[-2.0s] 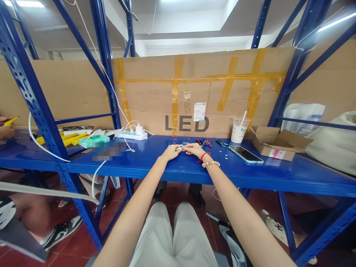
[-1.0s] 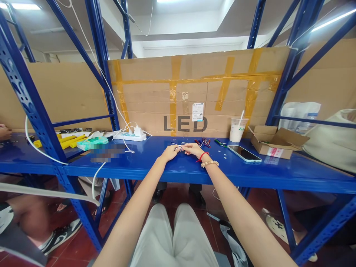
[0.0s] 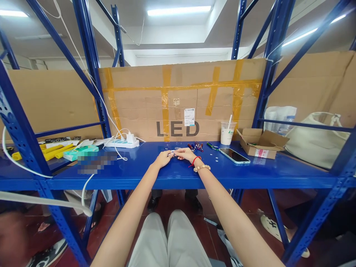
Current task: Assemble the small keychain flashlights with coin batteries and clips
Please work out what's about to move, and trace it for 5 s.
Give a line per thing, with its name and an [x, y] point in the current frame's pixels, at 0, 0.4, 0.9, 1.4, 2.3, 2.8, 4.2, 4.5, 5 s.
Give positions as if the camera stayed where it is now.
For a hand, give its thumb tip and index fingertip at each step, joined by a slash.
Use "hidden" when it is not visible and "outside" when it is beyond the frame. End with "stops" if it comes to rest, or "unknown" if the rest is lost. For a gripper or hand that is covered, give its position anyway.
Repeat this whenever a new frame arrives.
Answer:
small silver flashlight body: [171, 154] [172, 153] [172, 153] [172, 148] [173, 147] [173, 148] [173, 155] stops
right hand: [173, 153]/[172, 152] [173, 153]/[173, 153] [173, 152]/[173, 152] [173, 145]/[172, 146] [174, 144]/[175, 146] [174, 147]/[176, 148] [176, 151]/[179, 157] stops

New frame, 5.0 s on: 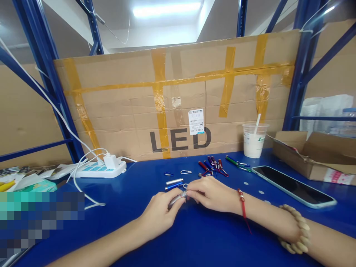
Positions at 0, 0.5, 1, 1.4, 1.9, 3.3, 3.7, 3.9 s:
left hand: [183, 198]/[185, 204] [182, 190]/[185, 197] [180, 196]/[186, 199] [181, 197]/[184, 203] [181, 192]/[188, 187] [179, 200]/[183, 205] [179, 197]/[185, 200] [180, 195]/[188, 194]
right hand: [187, 191]/[191, 204] [186, 184]/[191, 196] [187, 191]/[192, 203] [184, 192]/[193, 208] [182, 187]/[189, 201] [181, 199]/[187, 203] [179, 197]/[189, 200] [180, 192]/[190, 198]

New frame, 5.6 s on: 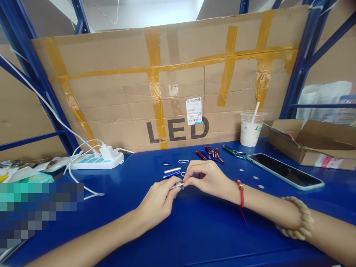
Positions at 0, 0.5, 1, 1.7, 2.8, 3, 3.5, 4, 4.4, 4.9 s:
small silver flashlight body: [177, 185] [176, 183] [176, 183] [174, 182] [175, 182] [177, 186] [180, 185] [175, 179] [172, 176] [175, 186]
left hand: [178, 185]/[181, 192] [175, 183]/[180, 187] [177, 183]/[182, 184] [179, 180]/[182, 185] [178, 182]/[181, 176] [178, 187]/[183, 180] [179, 187]/[187, 178] [176, 180]/[183, 172] [175, 178]/[180, 174] [180, 185]/[179, 188]
right hand: [182, 182]/[185, 184] [179, 180]/[183, 185] [180, 177]/[186, 186] [178, 176]/[183, 181] [180, 179]/[186, 184] [179, 184]/[187, 190] [180, 182]/[185, 192] [178, 174]/[184, 186] [180, 172]/[182, 172] [184, 181]/[185, 184]

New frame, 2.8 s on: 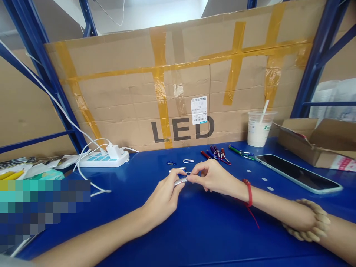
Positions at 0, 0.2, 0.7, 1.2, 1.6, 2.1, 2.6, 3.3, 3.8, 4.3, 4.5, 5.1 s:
small silver flashlight body: [180, 181] [182, 185] [185, 185] [180, 179] [177, 175] [181, 185] [183, 187] [184, 188] [182, 182] [178, 173] [177, 174] [182, 179]
left hand: [183, 182]/[186, 176] [183, 186]/[188, 180] [184, 187]/[193, 178] [181, 180]/[188, 171] [180, 177]/[185, 174] [185, 184]/[184, 188] [187, 187]/[181, 191] [185, 188]/[189, 190] [186, 182]/[191, 182] [182, 175]/[184, 176] [183, 175]/[184, 176] [184, 179]/[188, 186]
right hand: [185, 179]/[191, 184] [184, 183]/[192, 189] [186, 182]/[190, 192] [184, 174]/[189, 185] [185, 171]/[187, 172] [190, 181]/[190, 183] [190, 184]/[195, 191] [184, 187]/[196, 192] [183, 176]/[194, 189] [185, 176]/[183, 167] [186, 174]/[185, 174] [186, 177]/[188, 178]

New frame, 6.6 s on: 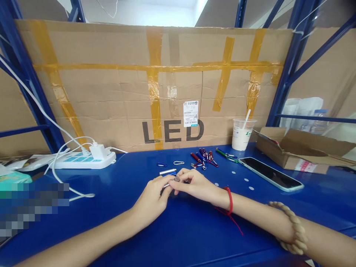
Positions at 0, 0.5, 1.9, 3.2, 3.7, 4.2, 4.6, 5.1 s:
small silver flashlight body: [169, 184] [167, 182] [174, 180] [162, 171] [161, 172] [161, 174] [162, 173] [170, 175]
left hand: [172, 182]/[177, 193] [175, 179]/[176, 187] [180, 180]/[181, 185] [167, 166]/[168, 169] [167, 168]/[168, 173] [166, 170]/[164, 171] [167, 170]/[168, 173] [174, 173]/[174, 177]
right hand: [169, 182]/[174, 195] [173, 174]/[184, 187] [192, 166]/[190, 167] [189, 158]/[187, 156] [187, 171]/[184, 166] [190, 169]/[188, 165] [192, 171]/[189, 169] [192, 167]/[186, 167]

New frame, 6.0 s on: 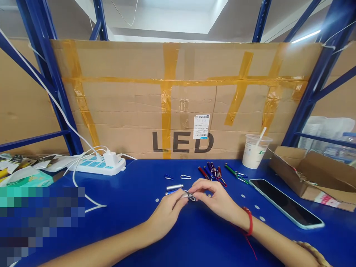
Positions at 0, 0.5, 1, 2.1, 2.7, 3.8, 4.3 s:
small silver flashlight body: [184, 196] [184, 205] [200, 195] [209, 215] [207, 204] [205, 211] [204, 208]
left hand: [187, 195]/[189, 205] [188, 207]/[190, 212] [199, 196]/[199, 202] [210, 213]/[208, 214] [205, 205]/[210, 207] [204, 210]/[203, 221] [206, 209]/[205, 215]
right hand: [192, 192]/[189, 194] [193, 198]/[196, 204] [204, 195]/[210, 199] [214, 217]/[222, 224] [211, 200]/[215, 211] [209, 209]/[213, 213] [209, 207]/[211, 211]

